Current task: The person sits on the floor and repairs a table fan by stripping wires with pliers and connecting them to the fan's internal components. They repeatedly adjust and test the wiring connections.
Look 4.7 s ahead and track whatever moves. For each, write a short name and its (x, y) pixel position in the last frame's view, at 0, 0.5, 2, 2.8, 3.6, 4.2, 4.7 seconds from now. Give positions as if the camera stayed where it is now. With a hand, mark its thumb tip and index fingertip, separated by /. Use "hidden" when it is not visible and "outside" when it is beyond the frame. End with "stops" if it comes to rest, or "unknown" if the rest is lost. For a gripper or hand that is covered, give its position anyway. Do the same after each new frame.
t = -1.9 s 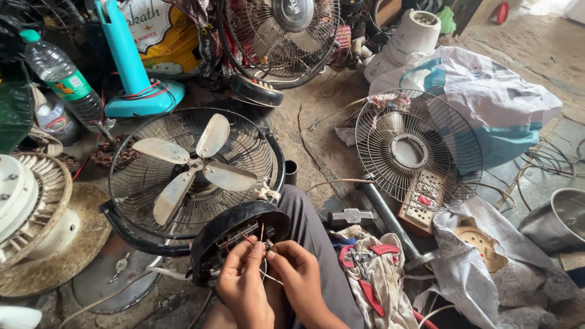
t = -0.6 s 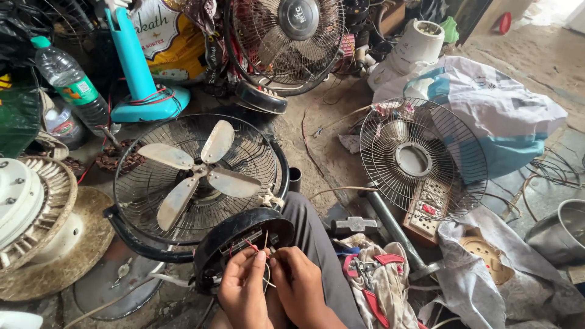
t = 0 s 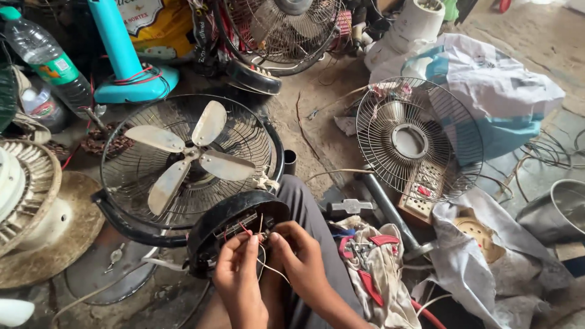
black table fan with four metal blades: (205, 183) (190, 180) (188, 174) (195, 177) (185, 183) (189, 178) (186, 170)
short red wire: (249, 233) hidden (252, 224) (249, 228) (249, 226) (249, 225) (251, 219)
left hand: (252, 242)/(249, 235) (254, 245)/(250, 234) (244, 229)/(238, 222) (250, 231)/(251, 224) (245, 233)/(241, 222) (242, 229)/(236, 221) (246, 226)/(240, 219)
right hand: (274, 237)/(273, 239) (253, 231)/(248, 218) (274, 225)/(279, 203) (270, 235)/(268, 226) (272, 241)/(276, 219) (262, 223)/(261, 215) (261, 224)/(257, 210)

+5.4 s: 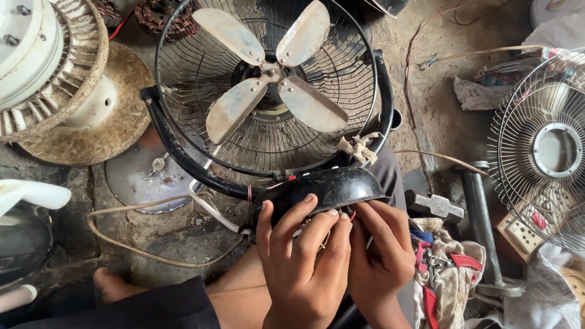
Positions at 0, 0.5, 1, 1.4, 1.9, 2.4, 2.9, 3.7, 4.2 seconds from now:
black table fan with four metal blades: (275, 113) (275, 113) (274, 115) (277, 115) (284, 116) (293, 124) (291, 127) stops
left hand: (348, 229)/(346, 217) (346, 229)/(344, 215) (343, 226)/(343, 216) (342, 220)/(340, 214) (339, 217)/(339, 212) (343, 219)/(345, 213) (346, 223)/(346, 215) stops
right hand: (356, 219)/(360, 201) (350, 218)/(357, 199) (349, 217)/(354, 202) (352, 219)/(361, 201) (360, 239)/(367, 226) (362, 232)/(367, 218) (350, 220)/(357, 204) (343, 204)/(355, 198) (349, 220)/(359, 204)

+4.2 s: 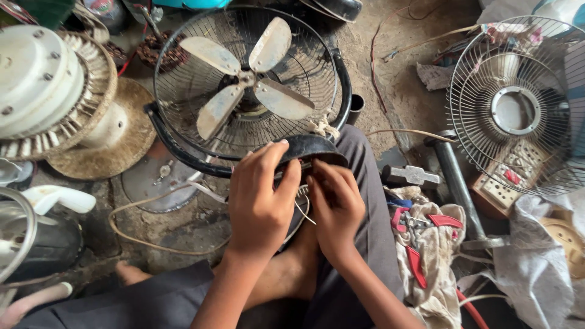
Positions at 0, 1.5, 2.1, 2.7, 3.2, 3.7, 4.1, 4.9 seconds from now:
short red wire: hidden hidden hidden (289, 239) (292, 234) (295, 246) (304, 229) (334, 169)
left hand: (293, 169)/(294, 158) (315, 205)/(327, 190) (299, 226)/(301, 216) (277, 231)/(298, 246) (290, 247)/(288, 244) (293, 253)/(278, 249) (282, 237)/(284, 231) (304, 188)/(291, 173)
right hand: (311, 179)/(316, 164) (336, 204)/(337, 195) (366, 185)/(365, 204) (310, 224)/(309, 222) (304, 235)/(299, 223) (311, 247)/(310, 242) (330, 226)/(321, 227) (348, 169)/(346, 160)

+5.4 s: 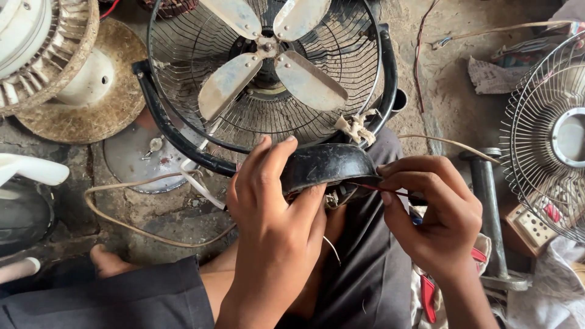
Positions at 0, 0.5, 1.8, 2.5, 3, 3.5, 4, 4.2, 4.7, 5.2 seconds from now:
short red wire: (373, 188) (378, 189) (325, 228) (318, 203) (320, 204) (327, 196) (333, 191) (333, 190) (329, 190) (324, 190)
left hand: (320, 199)/(322, 174) (327, 192)/(323, 188) (313, 225)/(312, 216) (314, 213)/(314, 194) (317, 214)/(318, 197) (324, 201)/(322, 189) (329, 199)/(327, 184) (328, 197)/(330, 184) (322, 198)/(329, 181) (318, 199)/(315, 185)
right hand: (386, 190)/(387, 178) (385, 189)/(387, 179) (349, 226)/(352, 212) (341, 187)/(351, 181) (336, 184)/(350, 175) (338, 189)/(348, 184) (339, 194)/(344, 188) (338, 192)/(344, 187) (338, 193)/(346, 185) (327, 185)/(343, 175)

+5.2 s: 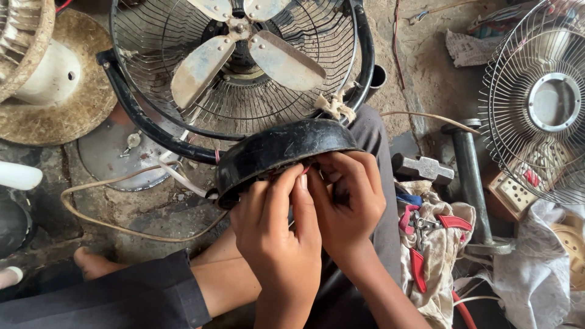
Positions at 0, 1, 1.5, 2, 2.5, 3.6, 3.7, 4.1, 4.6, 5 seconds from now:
black table fan with four metal blades: (247, 79) (248, 69) (248, 69) (223, 72) (217, 72) (216, 72) (216, 72) (216, 77) (211, 91) (211, 95)
short red wire: (306, 170) (329, 193) (364, 163) (334, 168) (327, 168) hidden hidden hidden (314, 166) (309, 167)
left hand: (301, 179)/(296, 165) (322, 203)/(321, 190) (317, 204)/(283, 175) (297, 174)/(261, 145) (288, 177)/(262, 149) (290, 174)/(261, 147) (290, 176)/(261, 146) (277, 192)/(245, 178) (290, 221)/(277, 209) (291, 223)/(279, 206)
right hand: (310, 166)/(325, 153) (338, 201)/(325, 192) (364, 178)/(375, 156) (341, 170)/(351, 155) (346, 171)/(345, 156) (335, 172)/(334, 154) (336, 171)/(334, 153) (331, 169)/(326, 151) (326, 173)/(319, 158) (325, 168)/(318, 162)

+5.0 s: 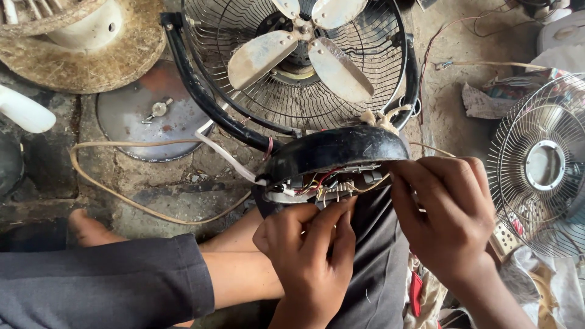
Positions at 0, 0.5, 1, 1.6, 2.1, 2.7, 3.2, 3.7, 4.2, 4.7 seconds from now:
black table fan with four metal blades: (301, 80) (298, 81) (303, 80) (307, 82) (301, 80) (302, 86) (300, 88) (297, 89) (304, 87) (325, 88)
left hand: (349, 220)/(346, 200) (361, 200)/(359, 182) (369, 182)/(366, 167) (364, 183)/(359, 173) (362, 181)/(359, 166) (360, 181)/(350, 172) (362, 179)/(350, 172) (362, 178)/(353, 162) (367, 182)/(365, 159) (396, 193)/(407, 173)
right hand: (396, 171)/(400, 162) (397, 178)/(399, 166) (392, 181)/(394, 167) (389, 186)/(392, 162) (381, 187)/(381, 161) (385, 182)/(388, 165) (392, 179)/(387, 164) (384, 169)/(387, 162) (388, 174)/(392, 160) (381, 185)/(414, 167)

